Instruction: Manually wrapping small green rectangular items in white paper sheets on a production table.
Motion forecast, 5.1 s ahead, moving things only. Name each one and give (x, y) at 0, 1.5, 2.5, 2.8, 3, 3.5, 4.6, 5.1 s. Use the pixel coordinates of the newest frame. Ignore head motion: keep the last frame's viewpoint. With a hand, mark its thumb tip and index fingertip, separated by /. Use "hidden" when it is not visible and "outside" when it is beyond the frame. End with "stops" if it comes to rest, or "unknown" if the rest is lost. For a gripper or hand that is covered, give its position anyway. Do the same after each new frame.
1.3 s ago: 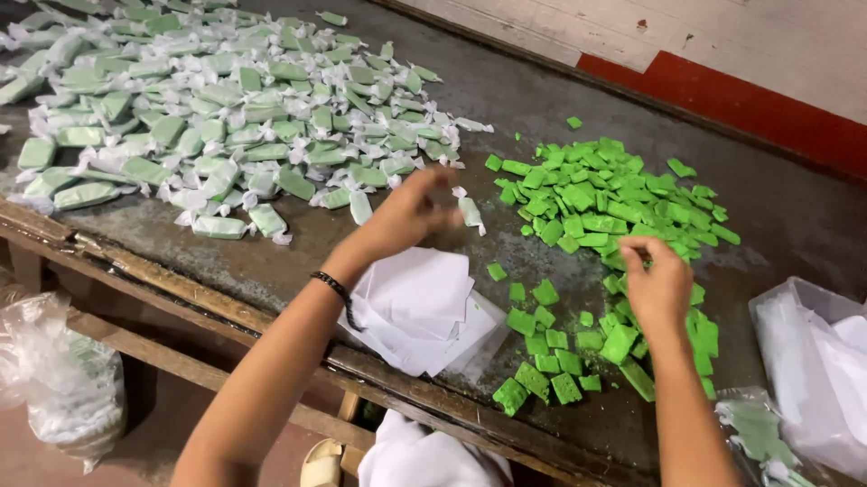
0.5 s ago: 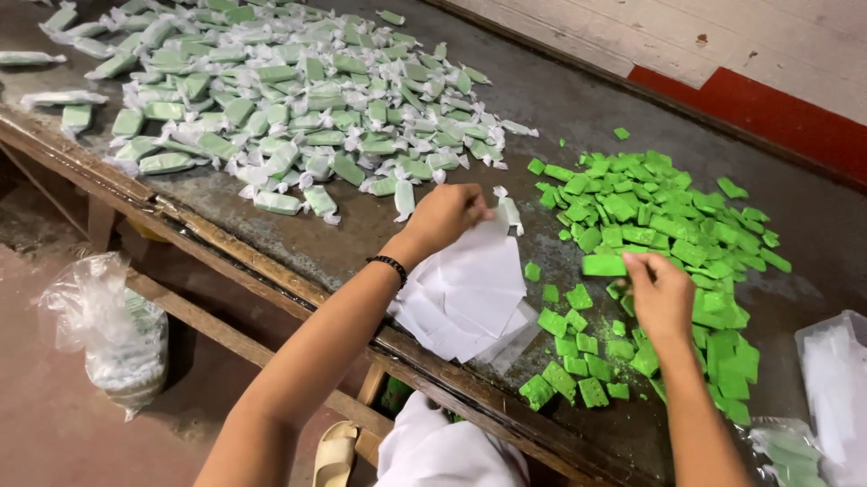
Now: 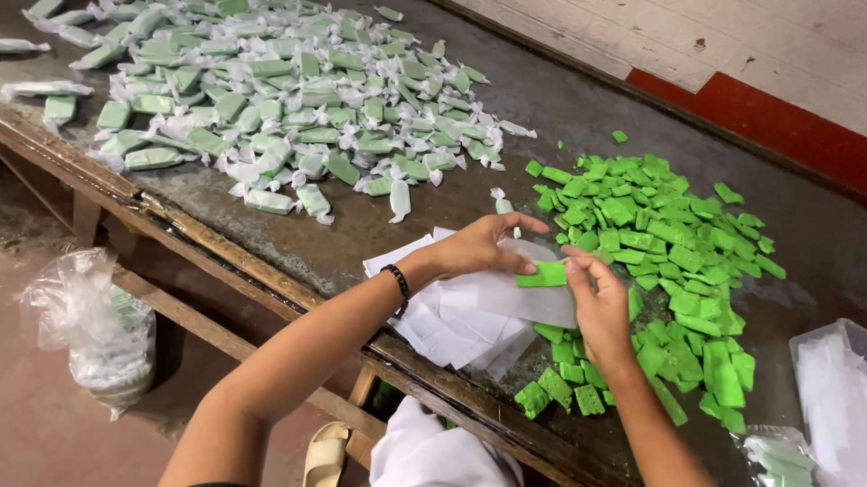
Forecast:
green rectangular candy: (542, 275) (550, 261) (582, 257) (577, 263) (575, 263) (590, 261) (550, 274) (554, 286)
white paper wrapper: (526, 284) (553, 263) (586, 254) (587, 255) (587, 265) (595, 253) (554, 259) (555, 282)
left hand: (535, 270)/(546, 231) (543, 251)/(547, 240) (530, 249)/(557, 180) (527, 227)/(547, 185) (559, 274)/(571, 232) (549, 263)/(524, 240) (558, 270)/(561, 211) (554, 273)/(561, 263)
right hand: (568, 269)/(558, 272) (566, 275)/(563, 282) (602, 271)/(594, 264) (596, 276)/(594, 269) (594, 272)/(593, 267) (607, 271)/(610, 271) (566, 275)/(603, 244) (567, 281)/(571, 270)

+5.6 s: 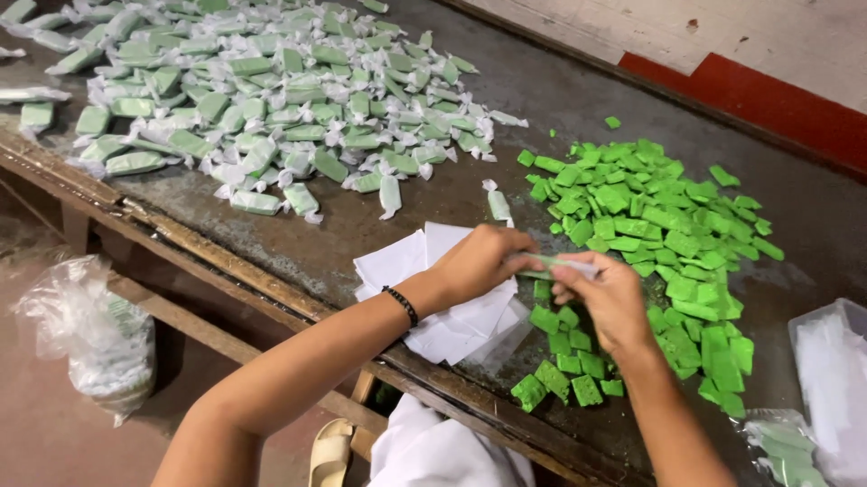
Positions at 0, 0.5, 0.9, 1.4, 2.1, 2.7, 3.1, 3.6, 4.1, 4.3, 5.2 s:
green rectangular candy: (549, 265) (562, 258) (562, 287) hidden hidden hidden hidden hidden hidden hidden hidden
white paper wrapper: (551, 265) (562, 258) (562, 287) hidden hidden hidden hidden hidden hidden hidden hidden
green rectangular candy: hidden hidden hidden (635, 291) (541, 260) (547, 256) (551, 259) (552, 246) (556, 268) (552, 258) (554, 275)
white paper wrapper: hidden (465, 245) (465, 245) (477, 265) (511, 251) (543, 260) (556, 258) (559, 241) (559, 266) (556, 259) (553, 275)
left hand: (538, 266)/(536, 258) (545, 257)/(540, 261) (547, 305)/(533, 295) (452, 244)/(447, 217) (520, 221)/(511, 227) (541, 250)/(545, 204) (539, 232)/(543, 197) (541, 241)/(531, 236) (553, 280)/(557, 255) (543, 269)/(547, 249) (530, 287)/(534, 279)
right hand: (557, 272)/(560, 265) (595, 254)/(595, 257) (580, 276)/(589, 272) (621, 300)/(644, 280) (558, 267)/(564, 255) (561, 266)/(572, 247) (565, 267)/(568, 258) (598, 255)/(594, 238) (574, 271)/(575, 262) (571, 271)/(577, 260) (567, 275)/(574, 276)

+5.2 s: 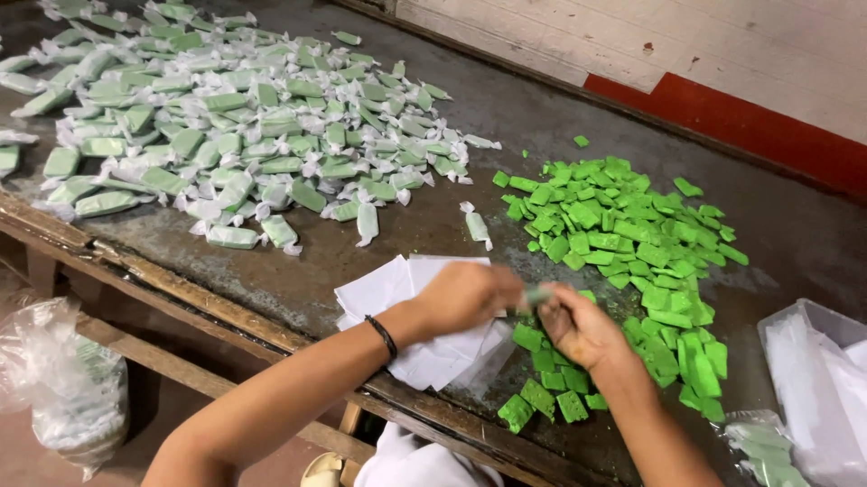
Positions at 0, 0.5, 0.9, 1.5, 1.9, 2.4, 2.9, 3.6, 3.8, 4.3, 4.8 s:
green rectangular candy: hidden hidden (631, 359) (609, 355) (601, 319) (512, 283) (530, 281) (527, 279) (531, 273) (539, 270) (551, 269)
white paper wrapper: (444, 271) (461, 280) (461, 270) (450, 254) (453, 228) (505, 289) (535, 285) (536, 275) (540, 271) (540, 268) (554, 264)
left hand: (514, 309)/(518, 301) (444, 269)/(435, 253) (430, 256)/(423, 246) (428, 222)/(420, 228) (450, 225)/(450, 219) (502, 273)/(506, 246) (521, 280)/(529, 231) (529, 274)/(532, 231) (533, 269)/(533, 227) (532, 258)/(529, 254) (499, 235)/(497, 189)
right hand: (550, 293)/(557, 294) (591, 282)/(577, 252) (627, 287)/(612, 278) (612, 342)/(616, 342) (610, 322)/(603, 303) (540, 288)/(531, 279) (562, 280)/(566, 257) (566, 277)/(555, 260) (543, 285)/(547, 274) (551, 280)/(549, 269) (564, 279)/(567, 269)

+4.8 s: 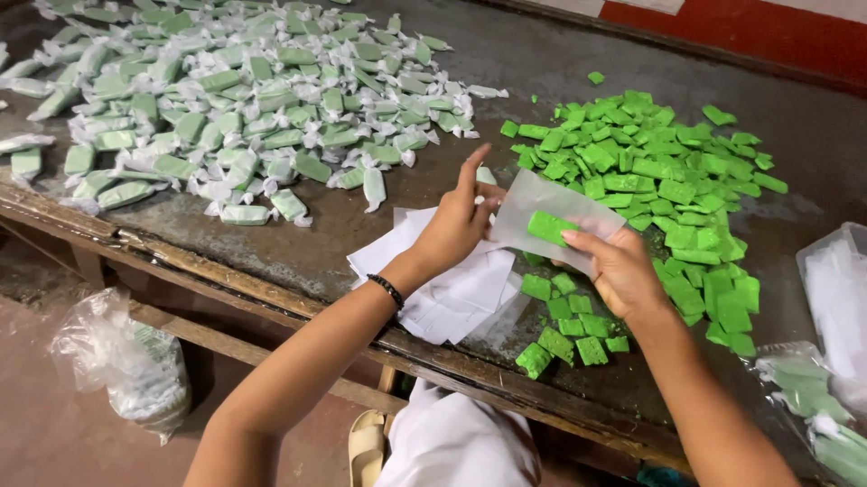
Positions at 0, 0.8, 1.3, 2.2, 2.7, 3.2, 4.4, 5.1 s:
green rectangular candy: (553, 229) (532, 250) (543, 241) (547, 254) hidden hidden hidden hidden
white paper wrapper: (555, 223) (532, 239) (540, 241) (547, 254) hidden hidden hidden hidden
green rectangular candy: hidden hidden hidden hidden hidden (587, 257) (537, 237) (541, 239)
white paper wrapper: hidden hidden (441, 234) (441, 234) (441, 234) (422, 238) (486, 248) (491, 240)
left hand: (492, 199)/(486, 149) (538, 243)/(540, 226) (531, 249)/(533, 231) (535, 282)/(518, 266) (450, 217)/(440, 201) (455, 185)/(449, 189) (522, 226)/(525, 223) (528, 241)/(533, 194)
right hand: (566, 238)/(569, 227) (543, 250)/(541, 235) (569, 236)/(571, 230) (572, 241)/(571, 234) (669, 233)/(662, 230) (595, 261)/(591, 237) (547, 250)/(551, 238) (547, 251)/(551, 234)

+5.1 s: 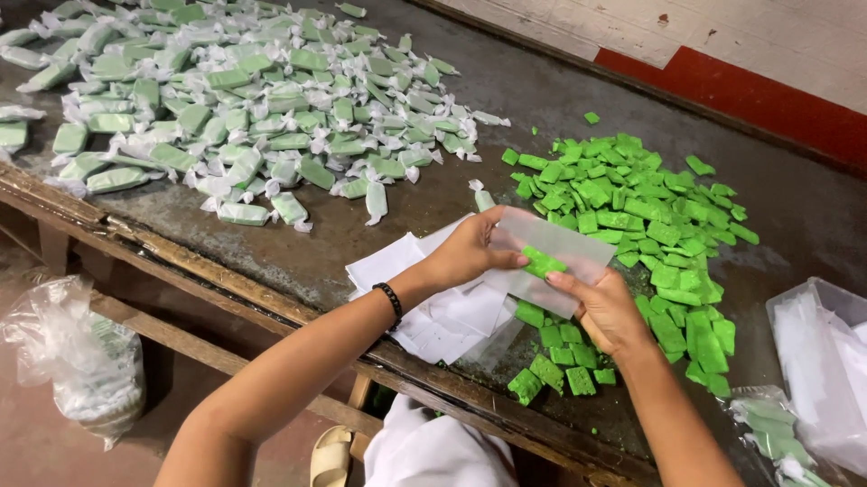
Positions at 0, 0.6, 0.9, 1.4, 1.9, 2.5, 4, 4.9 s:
green rectangular candy: (543, 264) (544, 260) (554, 256) (537, 263) (541, 268) (552, 267) (406, 2) (406, 2)
white paper wrapper: (547, 261) (550, 256) (564, 249) (553, 257) (552, 267) (556, 266) (406, 2) (406, 2)
white paper wrapper: hidden hidden hidden hidden (461, 236) (461, 236) (532, 263) (543, 268)
left hand: (531, 265)/(539, 221) (530, 259)/(540, 213) (498, 230)/(502, 165) (540, 256)/(528, 249) (532, 280)/(541, 263) (531, 254)/(524, 280) (528, 268)/(532, 234) (531, 267)/(532, 245)
right hand: (547, 277)/(551, 261) (553, 267)/(557, 259) (567, 261)/(567, 258) (552, 279)/(577, 226) (561, 278)/(563, 263) (578, 263)/(592, 264) (534, 274)/(566, 232) (550, 274)/(555, 262)

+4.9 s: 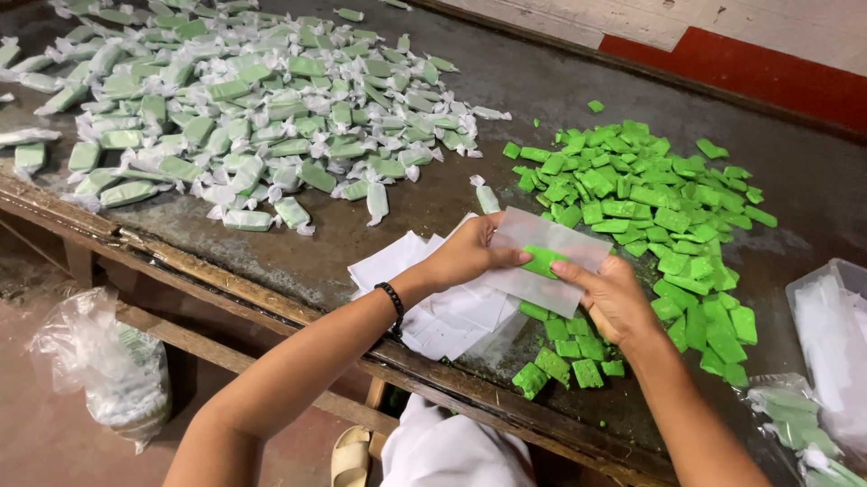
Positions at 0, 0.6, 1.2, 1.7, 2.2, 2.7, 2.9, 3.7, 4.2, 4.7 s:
green rectangular candy: (543, 261) (552, 256) (537, 254) (535, 268) (547, 275) (546, 262) (548, 277) (556, 257) (557, 278) hidden
white paper wrapper: (545, 261) (559, 260) (540, 247) (535, 255) (545, 269) (549, 252) (548, 275) (555, 257) (556, 278) hidden
white paper wrapper: hidden (459, 236) (459, 236) (459, 236) (459, 236) (459, 236) (459, 236) (459, 236) (459, 236) (478, 254)
left hand: (533, 261)/(534, 239) (543, 292)/(558, 265) (536, 246)/(525, 240) (539, 265)/(532, 210) (530, 277)/(544, 226) (542, 263)/(541, 221) (553, 271)/(555, 265) (534, 260)/(542, 248) (537, 296)/(528, 289) (453, 246)/(442, 248)
right hand: (553, 267)/(559, 254) (566, 263)/(573, 248) (557, 264)/(570, 262) (548, 266)/(577, 216) (584, 260)/(579, 222) (553, 278)/(578, 207) (568, 269)/(564, 260) (582, 253)/(595, 257) (572, 271)/(584, 268) (656, 305)/(654, 308)

